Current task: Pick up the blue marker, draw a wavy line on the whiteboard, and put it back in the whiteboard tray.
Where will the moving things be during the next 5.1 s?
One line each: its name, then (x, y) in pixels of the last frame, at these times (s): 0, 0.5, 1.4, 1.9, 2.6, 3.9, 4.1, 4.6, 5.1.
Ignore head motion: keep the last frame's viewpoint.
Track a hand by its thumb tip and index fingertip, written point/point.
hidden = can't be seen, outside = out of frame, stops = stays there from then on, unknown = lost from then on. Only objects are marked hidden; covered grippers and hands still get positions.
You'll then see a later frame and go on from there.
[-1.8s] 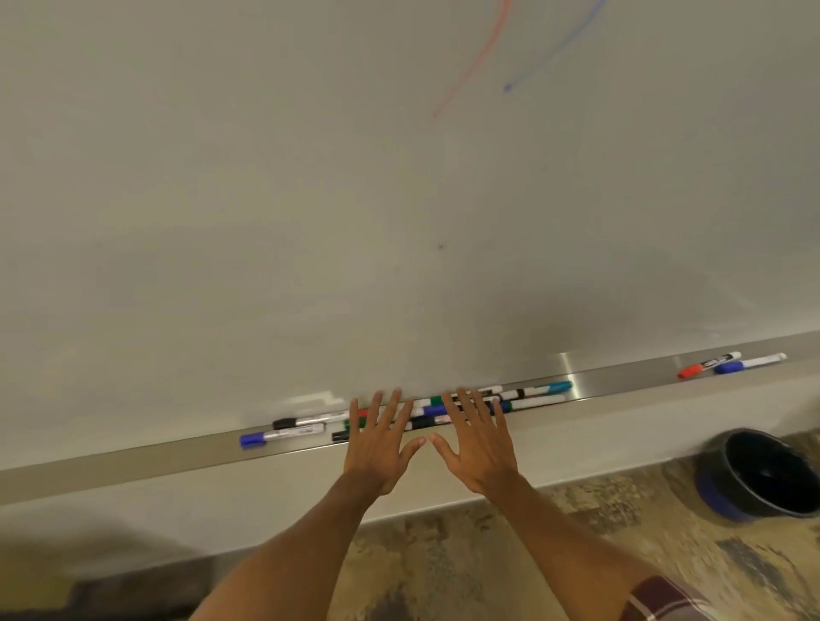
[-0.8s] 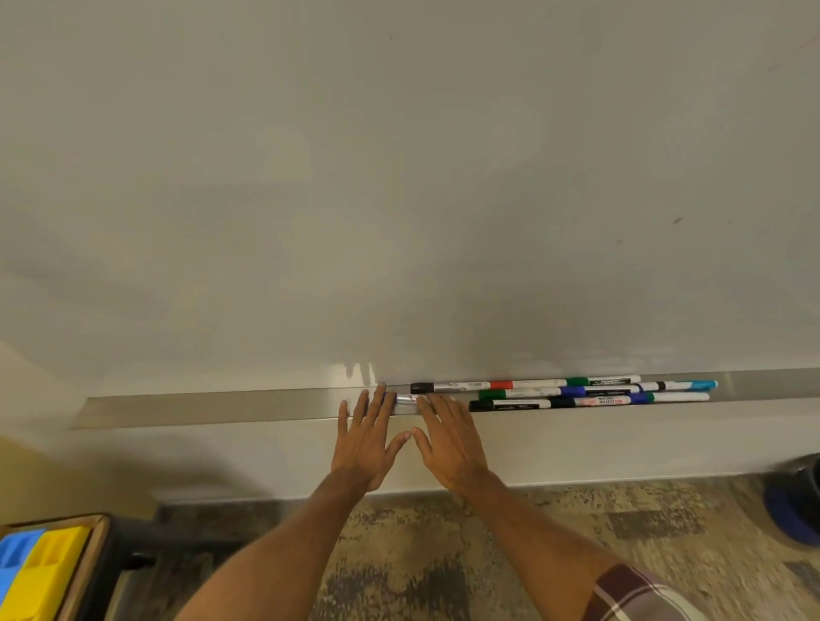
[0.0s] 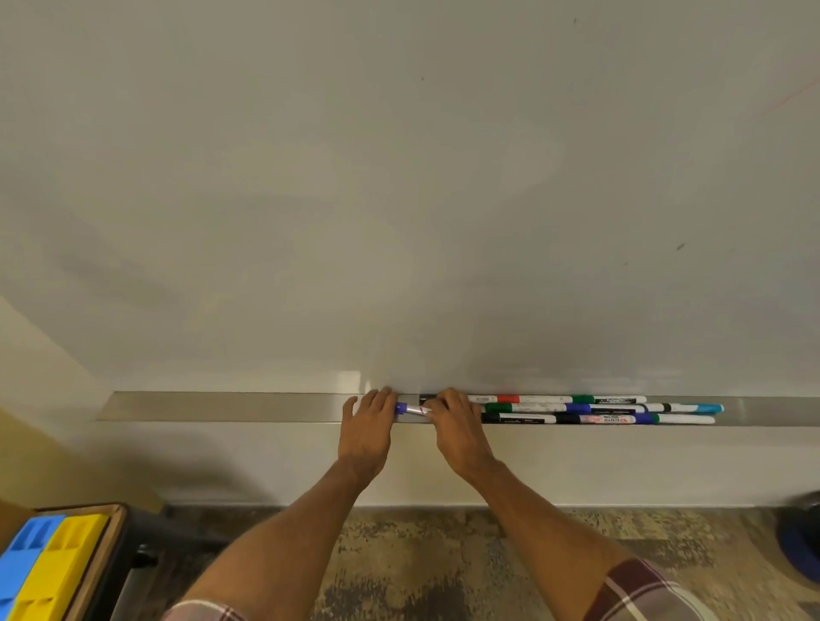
blue-capped whiteboard marker: (422, 410) (443, 402) (601, 280) outside outside (685, 191) (653, 205) (580, 297) (522, 314)
left hand: (387, 418)/(395, 390) (422, 405)/(434, 389) (551, 297)/(554, 265) outside outside (653, 148)/(662, 90) (604, 216)/(609, 166) (519, 305)/(536, 254) (492, 373)/(503, 326)
right hand: (433, 416)/(424, 399) (442, 409)/(435, 389) (626, 290)/(614, 265) outside outside (686, 183)/(718, 140) (687, 222)/(660, 194) (595, 310)/(584, 284) (537, 340)/(525, 319)

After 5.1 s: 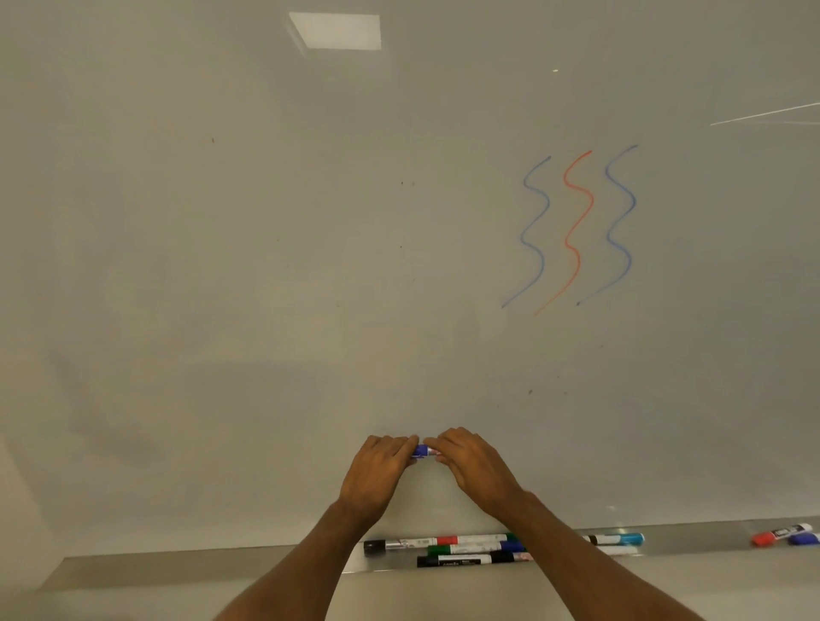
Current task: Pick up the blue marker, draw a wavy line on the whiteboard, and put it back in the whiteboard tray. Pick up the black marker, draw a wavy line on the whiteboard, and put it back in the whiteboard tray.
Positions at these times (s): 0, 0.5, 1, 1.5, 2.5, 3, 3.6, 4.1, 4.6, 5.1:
blue-capped whiteboard marker: (433, 451) (419, 485) (490, 537) (615, 552) (744, 550) (750, 539) stops
black-capped marker with red-printed label: (400, 544) (400, 544) (400, 544) (400, 544) (400, 544) (400, 544) (400, 544) (400, 544) (400, 544) (379, 555)
left hand: (409, 504)/(414, 461) (395, 510)/(401, 485) (477, 553)/(465, 496) (619, 559)/(603, 513) (746, 563)/(724, 523) (691, 553)/(676, 516) (573, 595)/(542, 539) (451, 575)/(429, 531) (380, 574)/(363, 536) (350, 578)/(334, 543)
right hand: (436, 470)/(427, 453) (415, 484)/(408, 463) (490, 557)/(491, 536) (624, 565)/(620, 545) (754, 545)/(743, 527) (701, 548)/(706, 529) (570, 569)/(577, 545) (462, 571)/(476, 553) (384, 582)/(397, 538) (376, 580)/(369, 547)

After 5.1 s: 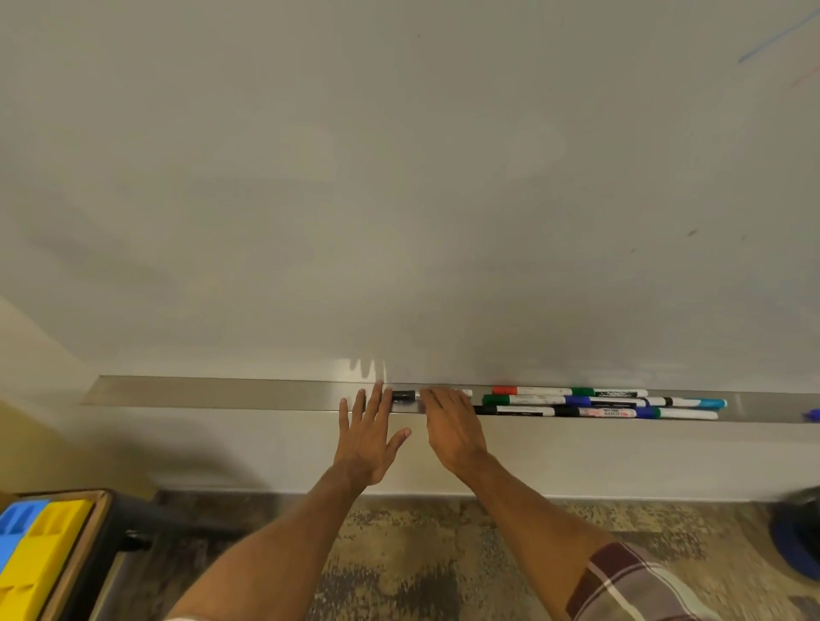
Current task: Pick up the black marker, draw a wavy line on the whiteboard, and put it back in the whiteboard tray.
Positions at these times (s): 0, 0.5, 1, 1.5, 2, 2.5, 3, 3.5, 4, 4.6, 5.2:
black-capped marker with red-printed label: (429, 396) (420, 400) (442, 394) (476, 383) (559, 321) outside outside outside (753, 36) (645, 180) (571, 272)
left hand: (409, 426)/(384, 384) (401, 412)/(388, 381) (418, 395)/(429, 386) (449, 386)/(462, 374) (510, 339)/(501, 311) outside outside outside outside (631, 4)/outside (505, 270)/(505, 228)
right hand: (428, 420)/(421, 390) (420, 407)/(415, 384) (430, 403)/(433, 388) (481, 397)/(473, 368) (564, 331)/(557, 317) outside outside outside outside (662, 134)/(662, 122) (575, 292)/(564, 280)

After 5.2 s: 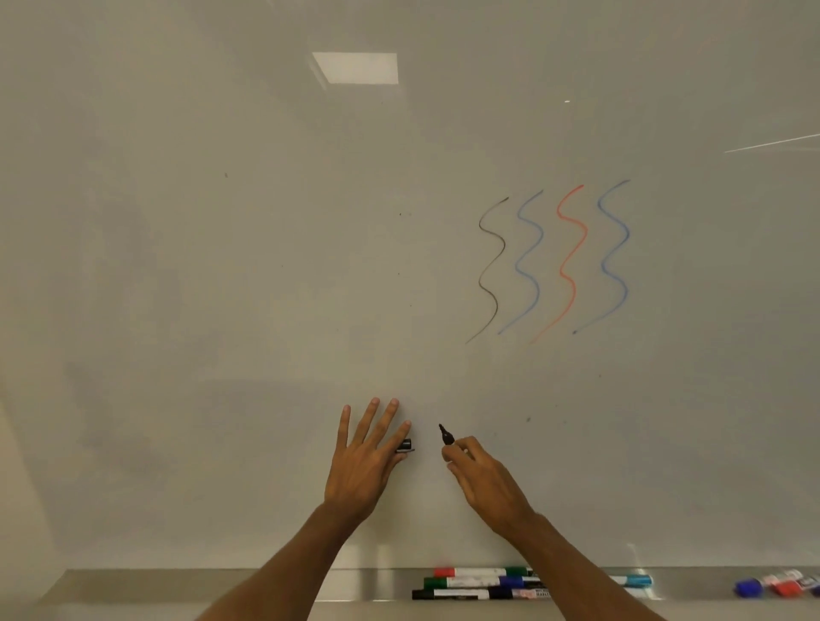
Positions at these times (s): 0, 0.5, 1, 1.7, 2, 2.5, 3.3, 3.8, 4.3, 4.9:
black-capped marker with red-printed label: (455, 452) (425, 497) (403, 522) (383, 554) (424, 574) (575, 587) (727, 578) (746, 589) stops
left hand: (401, 451)/(403, 422) (388, 508)/(390, 482) (367, 563)/(372, 531) (355, 572)/(359, 560) (403, 584)/(406, 547) (567, 593)/(563, 556) (710, 597)/(695, 557) (735, 614)/(718, 571) outside/(639, 590) outside/(524, 594)
right hand: (447, 465)/(440, 457) (425, 500)/(416, 487) (400, 522)/(392, 509) (382, 551)/(376, 542) (422, 591)/(415, 568) (576, 582)/(567, 576) (730, 580)/(711, 567) (741, 586)/(733, 586) (653, 596)/(649, 575) (549, 616)/(558, 582)

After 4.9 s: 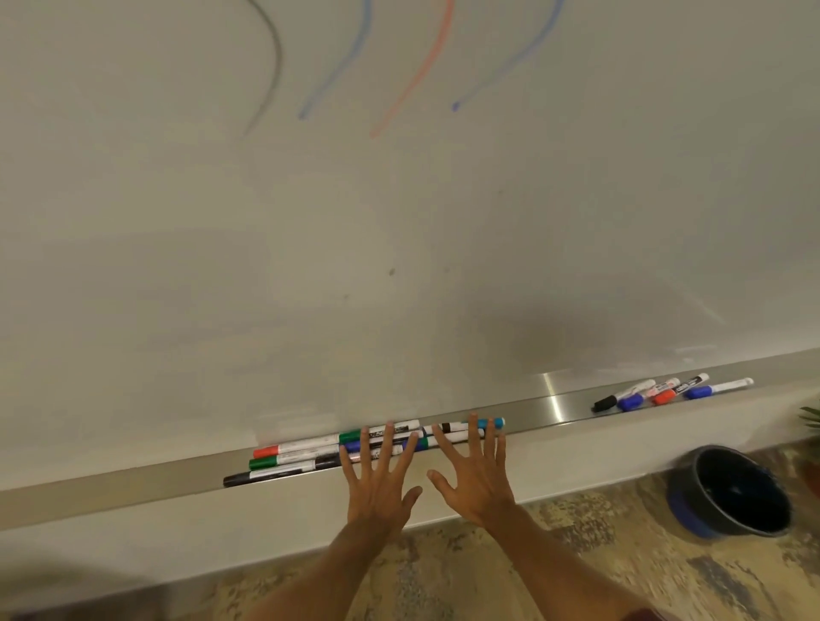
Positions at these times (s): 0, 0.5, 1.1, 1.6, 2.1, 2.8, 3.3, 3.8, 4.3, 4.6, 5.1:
black-capped marker with white barrel: (270, 472) (270, 472) (270, 472) (244, 474) (225, 478) (216, 466) (268, 423) (220, 179) outside outside outside
left hand: (427, 500)/(409, 441) (318, 492)/(303, 451) (181, 526)/(188, 465) (186, 516)/(185, 499) (153, 505)/(164, 477) (134, 531)/(143, 510) (162, 469)/(162, 431) (39, 174)/(17, 93) outside outside outside
right hand: (429, 464)/(444, 426) (320, 492)/(346, 455) (212, 514)/(250, 484) (199, 535)/(210, 484) (182, 497)/(173, 475) (162, 486)/(154, 471) (208, 453)/(199, 431) (125, 180)/(135, 161) outside outside outside

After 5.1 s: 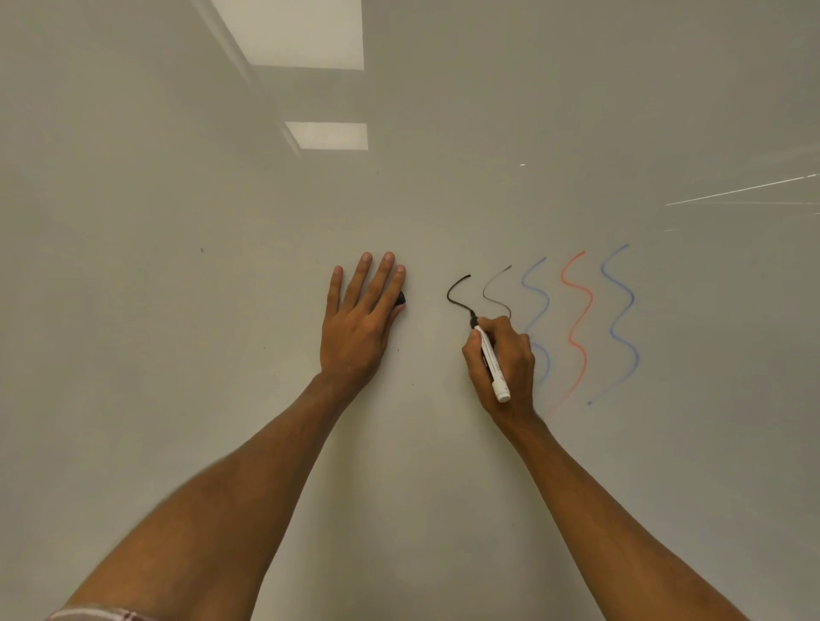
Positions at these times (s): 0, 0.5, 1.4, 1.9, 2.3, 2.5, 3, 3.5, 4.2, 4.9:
black-capped marker with white barrel: (489, 357) (482, 442) (425, 590) outside outside outside outside outside outside outside
left hand: (398, 300)/(393, 264) (393, 318)/(391, 286) (367, 605)/(368, 561) outside/(365, 612) outside outside outside outside outside outside
right hand: (478, 332)/(478, 338) (476, 415)/(477, 428) (414, 598)/(405, 577) outside outside outside outside outside outside outside

